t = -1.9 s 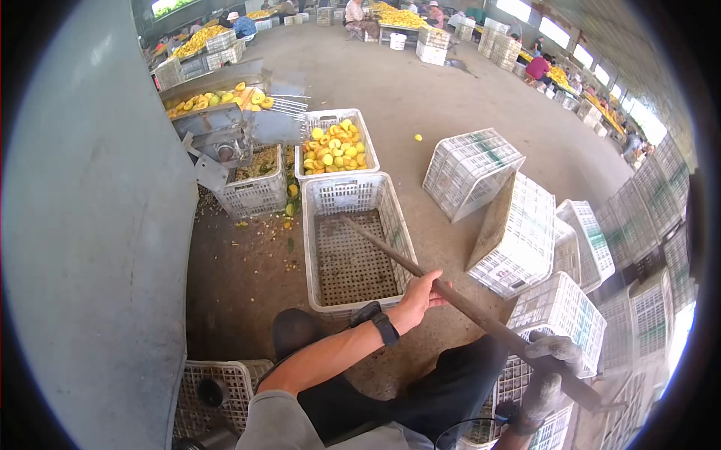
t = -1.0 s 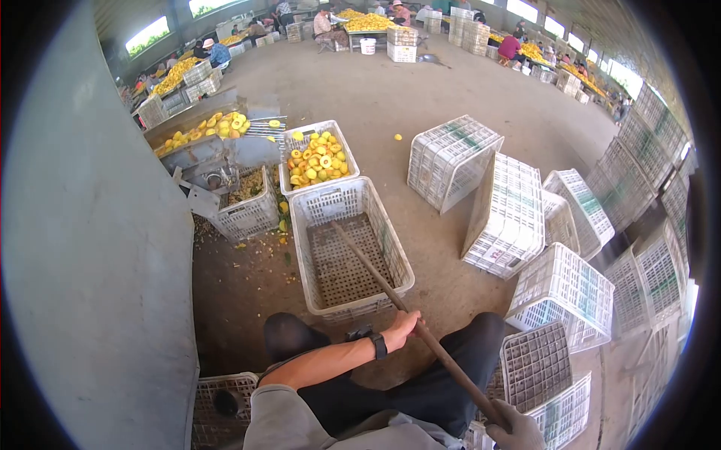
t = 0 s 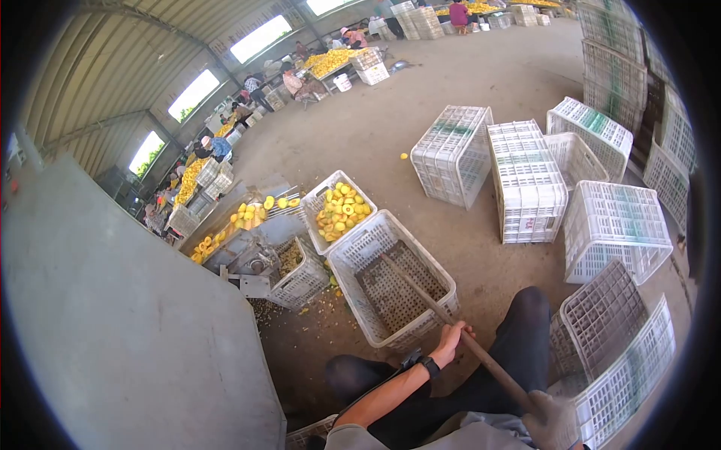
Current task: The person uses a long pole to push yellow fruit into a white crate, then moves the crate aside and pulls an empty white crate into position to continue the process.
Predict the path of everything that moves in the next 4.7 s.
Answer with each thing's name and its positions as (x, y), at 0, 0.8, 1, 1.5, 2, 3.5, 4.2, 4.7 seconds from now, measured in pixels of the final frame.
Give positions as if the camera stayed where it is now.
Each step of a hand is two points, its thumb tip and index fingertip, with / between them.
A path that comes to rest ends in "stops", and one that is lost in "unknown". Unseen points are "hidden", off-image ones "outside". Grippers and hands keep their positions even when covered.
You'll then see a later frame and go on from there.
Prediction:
long wooden pole: (453, 325) (455, 333) (453, 331) (453, 329) (452, 327) (443, 324) (434, 304) (437, 304)
left hand: (463, 323)/(468, 328) (460, 324)/(465, 328) (461, 324)/(466, 330) (462, 323)/(468, 328) (460, 323)/(467, 329) (454, 320)/(456, 326) (441, 293)/(444, 299) (470, 309)/(473, 319)
right hand: (533, 416)/(538, 394) (523, 425)/(532, 403) (527, 423)/(533, 398) (526, 418)/(532, 395) (524, 417)/(529, 395) (516, 418)/(523, 394) (500, 375)/(504, 355) (506, 367)/(509, 348)

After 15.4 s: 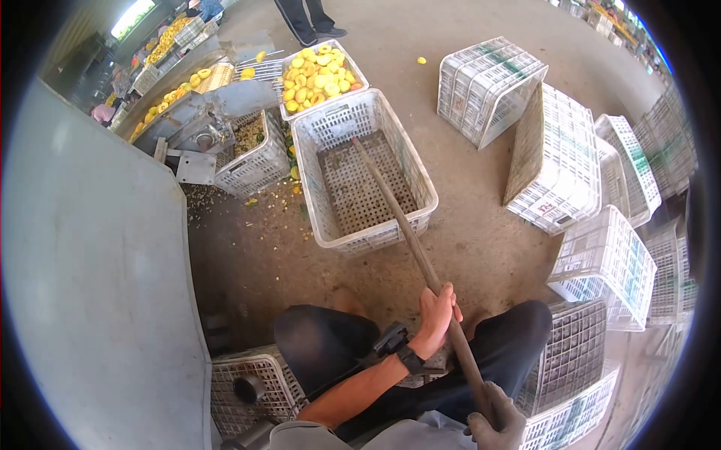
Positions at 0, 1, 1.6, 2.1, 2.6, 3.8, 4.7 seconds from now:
long wooden pole: (425, 264) (389, 164) (395, 136) (471, 154) (634, 220) (639, 260) (626, 201)
white plastic crate: (360, 172) (346, 116) (352, 101) (372, 98) (344, 108) stops
white crate full of yellow fruit: (320, 78) (304, 43) (326, 24) outside outside stops
left hand: (452, 285)/(451, 299) (397, 156)/(397, 164) (394, 131)/(395, 134) (434, 134)/(437, 139) (634, 201)/(625, 201) (568, 212)/(565, 231) (481, 131)/(473, 127)
right hand: (477, 418)/(490, 388) (423, 244)/(434, 223) (445, 181)/(446, 173) (573, 223)/(578, 188) unknown

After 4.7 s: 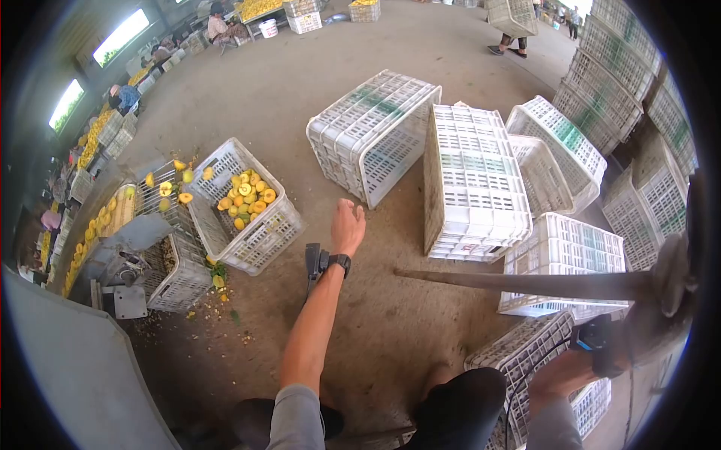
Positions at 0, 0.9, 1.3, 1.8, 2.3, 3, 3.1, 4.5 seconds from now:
long wooden pole: (535, 285) (494, 262) (489, 273) (515, 321) (552, 409) (554, 444) (552, 448) outside
white plastic crate with green stripe: (372, 135) (375, 135) (374, 136) (354, 179) (335, 280) (317, 313) (313, 325) (308, 315)
left hand: (360, 208)/(351, 205) (372, 164)/(362, 144) (368, 163)/(362, 154) (363, 236)/(356, 226) (329, 371)/(316, 362) (311, 381)/(299, 368) (308, 389)/(294, 377) (303, 392)/(303, 387)

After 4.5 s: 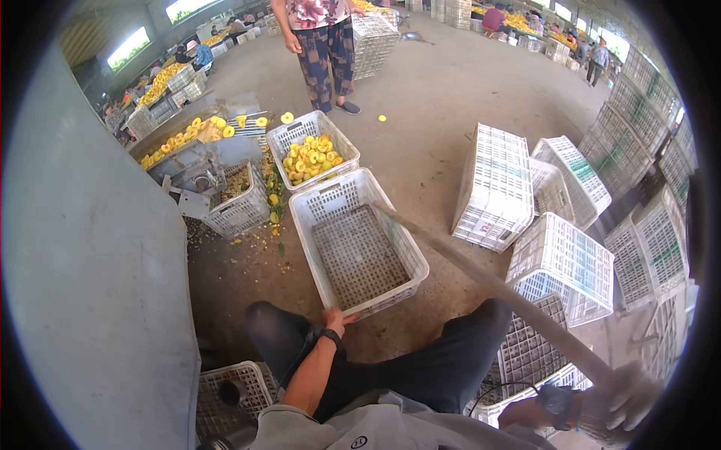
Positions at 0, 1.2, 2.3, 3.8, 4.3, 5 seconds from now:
long wooden pole: (501, 292) (414, 319) (405, 317) (396, 324) (392, 318) (390, 315)
left hand: (334, 305)/(332, 306) (407, 299)/(409, 306) (379, 286)/(378, 287) (322, 248)/(321, 251) (326, 244)/(325, 247) (318, 245)/(317, 248)

